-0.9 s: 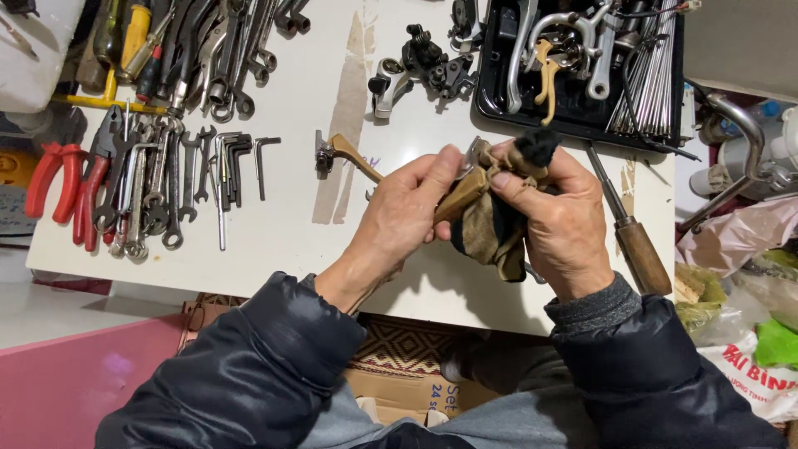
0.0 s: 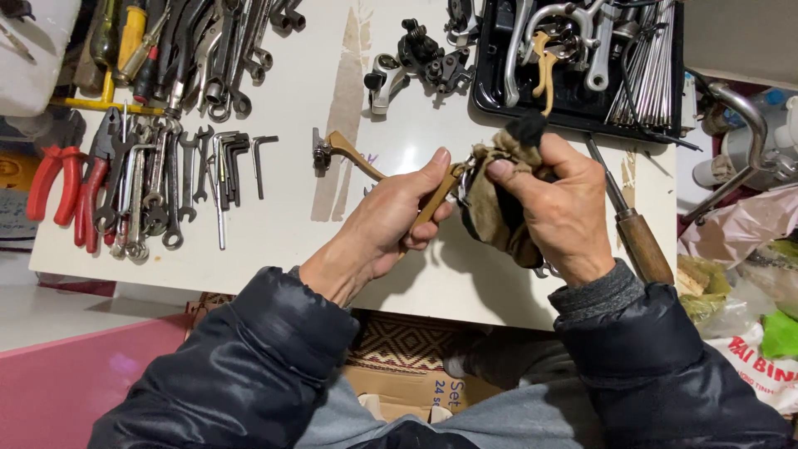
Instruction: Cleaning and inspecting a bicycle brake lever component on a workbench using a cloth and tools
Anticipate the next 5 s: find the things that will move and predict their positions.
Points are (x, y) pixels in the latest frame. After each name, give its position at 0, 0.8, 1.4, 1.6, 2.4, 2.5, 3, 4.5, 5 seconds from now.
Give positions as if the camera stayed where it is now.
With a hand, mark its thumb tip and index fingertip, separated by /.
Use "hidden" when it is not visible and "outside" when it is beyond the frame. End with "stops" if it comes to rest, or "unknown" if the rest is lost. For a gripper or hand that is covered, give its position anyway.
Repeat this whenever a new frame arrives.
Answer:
tan brake lever with metal clamp: (440, 195) (456, 201) (422, 193) (420, 197) (428, 196) (425, 194) (414, 179) (456, 196) (432, 187)
black and beige cloth: (499, 200) (498, 203) (476, 223) (478, 225) (478, 225) (471, 208) (476, 200) (513, 181) (459, 201)
left hand: (447, 145)/(452, 193) (467, 164)/(475, 173) (437, 130)/(458, 161) (434, 124)/(465, 156) (424, 153)/(443, 169) (418, 149)/(441, 167) (399, 142)/(398, 128) (447, 180)/(442, 191) (447, 159)/(445, 181)
right hand: (492, 163)/(501, 149) (487, 163)/(498, 147) (460, 192)/(473, 178) (464, 191)/(474, 158) (464, 215)/(474, 169) (460, 246)/(471, 197) (490, 209)/(486, 190) (522, 155)/(520, 124) (448, 171)/(442, 170)

